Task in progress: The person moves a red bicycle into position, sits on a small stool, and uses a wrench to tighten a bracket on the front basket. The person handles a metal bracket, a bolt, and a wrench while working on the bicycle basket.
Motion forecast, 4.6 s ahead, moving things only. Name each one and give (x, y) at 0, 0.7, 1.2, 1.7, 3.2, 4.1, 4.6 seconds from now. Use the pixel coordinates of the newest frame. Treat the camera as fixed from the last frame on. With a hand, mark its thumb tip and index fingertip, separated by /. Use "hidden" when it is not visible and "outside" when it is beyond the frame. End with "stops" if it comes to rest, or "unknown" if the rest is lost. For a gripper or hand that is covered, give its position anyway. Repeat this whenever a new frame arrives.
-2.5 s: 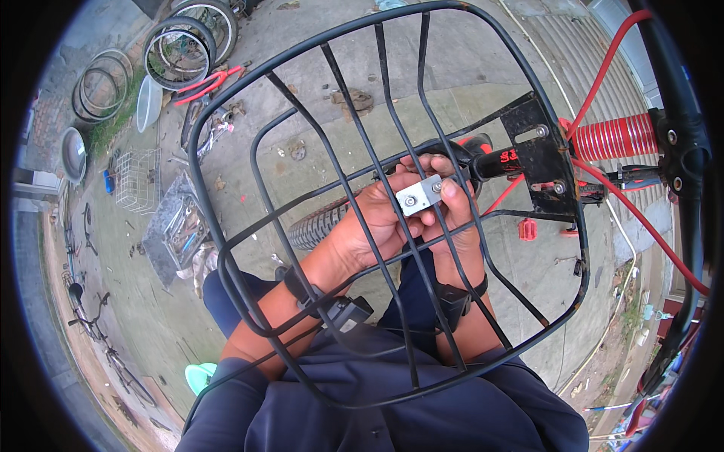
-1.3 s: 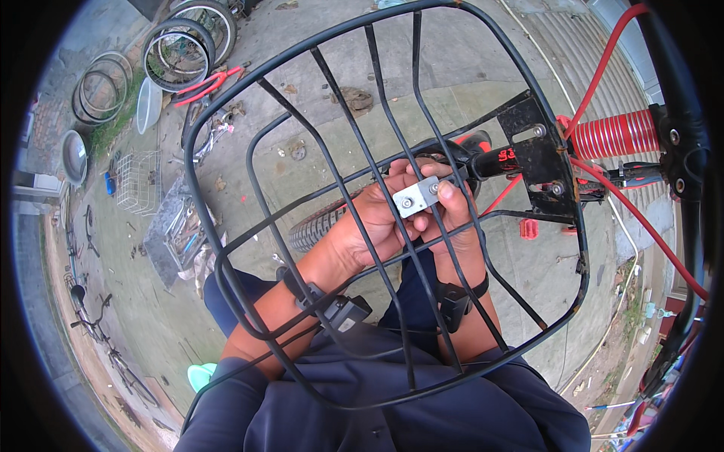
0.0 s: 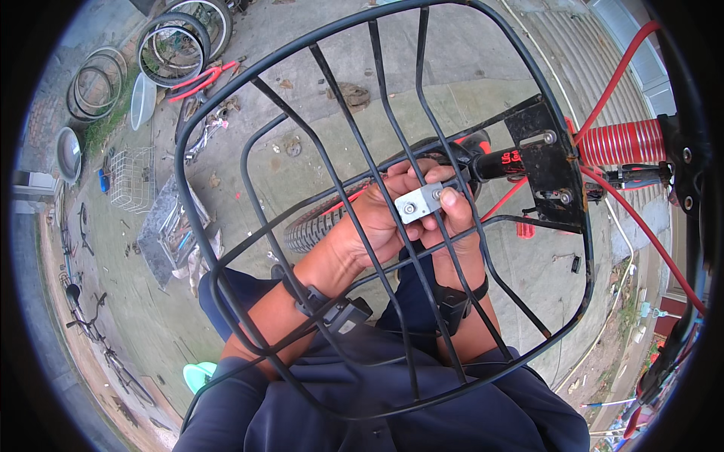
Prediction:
left hand: (424, 193)/(426, 193) (414, 186)/(436, 185) (411, 182)/(428, 196) (416, 199)/(433, 188) (418, 195)/(431, 189) (416, 182)/(435, 189) (420, 186)/(432, 195)

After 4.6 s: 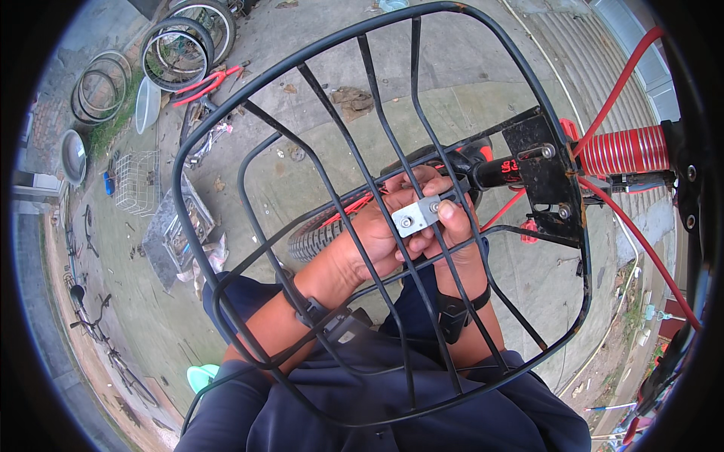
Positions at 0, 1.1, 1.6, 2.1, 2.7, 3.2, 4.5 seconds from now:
left hand: (420, 193)/(432, 202) (420, 209)/(427, 210) (417, 199)/(429, 201) (423, 205)/(445, 194) (419, 198)/(432, 199) (416, 200)/(435, 196) (414, 213)/(435, 195)

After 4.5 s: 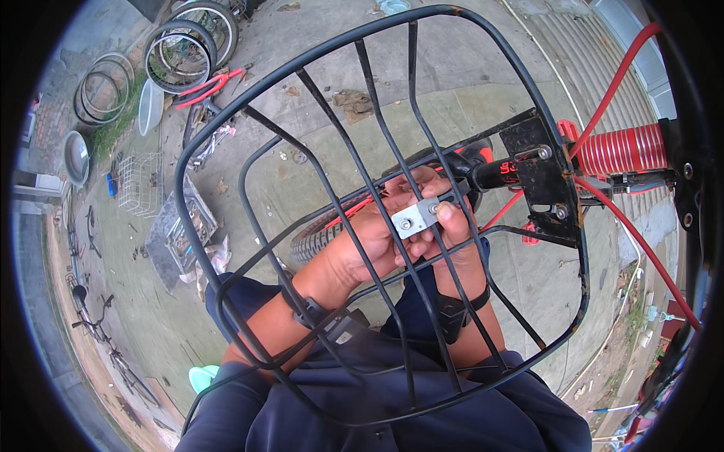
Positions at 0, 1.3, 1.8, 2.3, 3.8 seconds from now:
small silver metal bracket with bolts: (416, 217) (416, 219) (415, 218) (416, 217) (443, 214)
left hand: (414, 213)/(436, 195) (417, 206)/(436, 196) (418, 206)/(436, 193) (408, 196)/(422, 187) (264, 255)/(287, 241)
right hand: (439, 212)/(421, 193) (440, 211)/(422, 196) (440, 210)/(420, 194) (447, 210)/(422, 189) (449, 225)/(427, 220)

